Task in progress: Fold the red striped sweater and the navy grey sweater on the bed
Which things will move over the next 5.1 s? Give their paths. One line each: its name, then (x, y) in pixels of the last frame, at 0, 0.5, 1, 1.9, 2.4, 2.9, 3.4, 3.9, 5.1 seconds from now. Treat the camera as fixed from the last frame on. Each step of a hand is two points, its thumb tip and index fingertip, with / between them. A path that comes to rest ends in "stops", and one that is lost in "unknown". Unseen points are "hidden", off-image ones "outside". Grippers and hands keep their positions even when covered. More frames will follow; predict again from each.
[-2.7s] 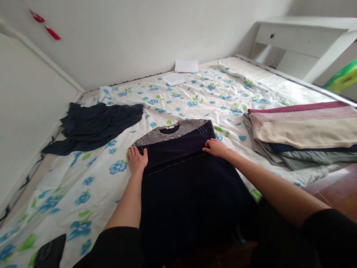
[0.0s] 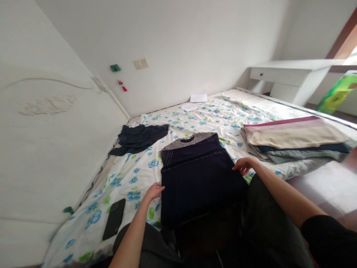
left hand: (168, 184)/(164, 186) (167, 204)/(159, 205) (180, 191)/(181, 186) (171, 165)/(171, 162) (171, 165)/(172, 165) (171, 164)/(171, 162) (170, 164)/(172, 164) (171, 166)/(173, 164) (171, 156)/(166, 154)
right hand: (229, 173)/(236, 171) (232, 171)/(239, 168) (220, 175)/(218, 172) (217, 160)/(216, 160) (210, 152)/(208, 152) (211, 154)/(209, 152) (208, 153)/(207, 153) (209, 153)/(208, 154) (208, 154)/(210, 152)

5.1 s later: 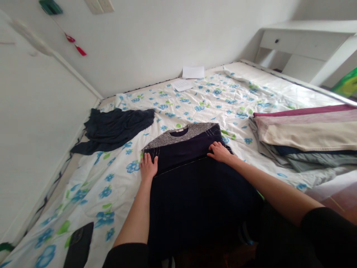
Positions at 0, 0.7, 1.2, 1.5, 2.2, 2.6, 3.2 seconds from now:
left hand: (157, 156)/(150, 152) (156, 159)/(148, 153) (155, 159)/(149, 153) (163, 151)/(159, 144) (160, 154)/(152, 149) (158, 161)/(150, 155) (158, 161)/(150, 155)
right hand: (208, 154)/(210, 150) (180, 153)/(178, 146) (214, 140)/(215, 132) (214, 140)/(215, 132) (213, 140)/(214, 132) (209, 138)/(212, 129) (206, 129)/(210, 123)

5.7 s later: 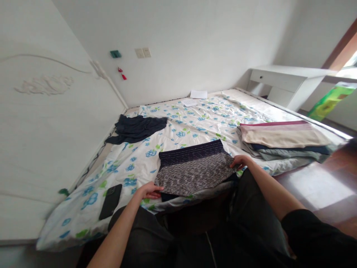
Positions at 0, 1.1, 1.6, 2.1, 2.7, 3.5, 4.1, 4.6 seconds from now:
left hand: (167, 187)/(160, 187) (167, 166)/(163, 165) (168, 170)/(162, 169) (166, 176)/(163, 176) (179, 194)/(177, 192) (175, 194)/(176, 196) (170, 201)/(173, 194) (167, 200)/(165, 202)
right hand: (228, 168)/(230, 164) (219, 149)/(222, 148) unknown

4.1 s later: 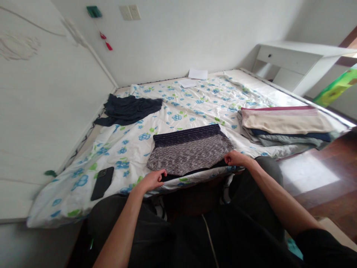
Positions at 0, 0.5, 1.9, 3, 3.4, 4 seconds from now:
left hand: (162, 184)/(166, 178) (158, 184)/(157, 185) (161, 148)/(157, 153) (164, 166)/(156, 165) (163, 174)/(155, 173) (172, 172)/(172, 170)
right hand: (231, 163)/(227, 164) (232, 165)/(230, 164) (214, 139)/(218, 140) (217, 147)/(222, 148) (220, 152)/(228, 151) (227, 149)/(227, 148)

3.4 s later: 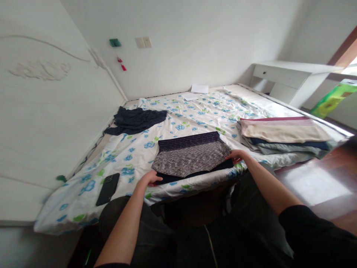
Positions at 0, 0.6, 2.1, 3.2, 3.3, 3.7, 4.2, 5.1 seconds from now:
left hand: (167, 180)/(160, 179) (175, 179)/(176, 177) (179, 156)/(178, 151) (169, 148)/(168, 143) stops
right hand: (223, 160)/(230, 159) (229, 157)/(229, 156) (202, 161)/(201, 153) (170, 149)/(168, 145) (168, 149)/(166, 146) (186, 146)/(184, 142) (216, 137)/(216, 136) (214, 133)/(216, 134)

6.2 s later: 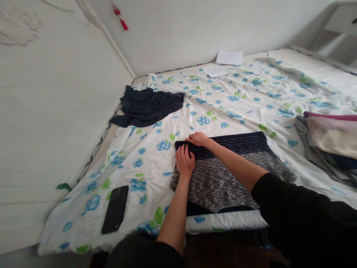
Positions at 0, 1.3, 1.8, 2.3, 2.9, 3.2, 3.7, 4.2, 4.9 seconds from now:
left hand: (190, 152)/(187, 144) (189, 151)/(180, 142) (189, 149)/(180, 141) (189, 151)/(179, 143) (190, 153)/(183, 144) (190, 152)/(181, 144) (189, 151)/(180, 142) stops
right hand: (185, 139)/(191, 140) (231, 138)/(237, 137) (254, 136)/(261, 136) (207, 132)/(212, 134) (175, 143)/(179, 143) (175, 141)/(178, 142) (213, 141)/(217, 141) (255, 133)/(260, 133) (255, 137)/(261, 141)

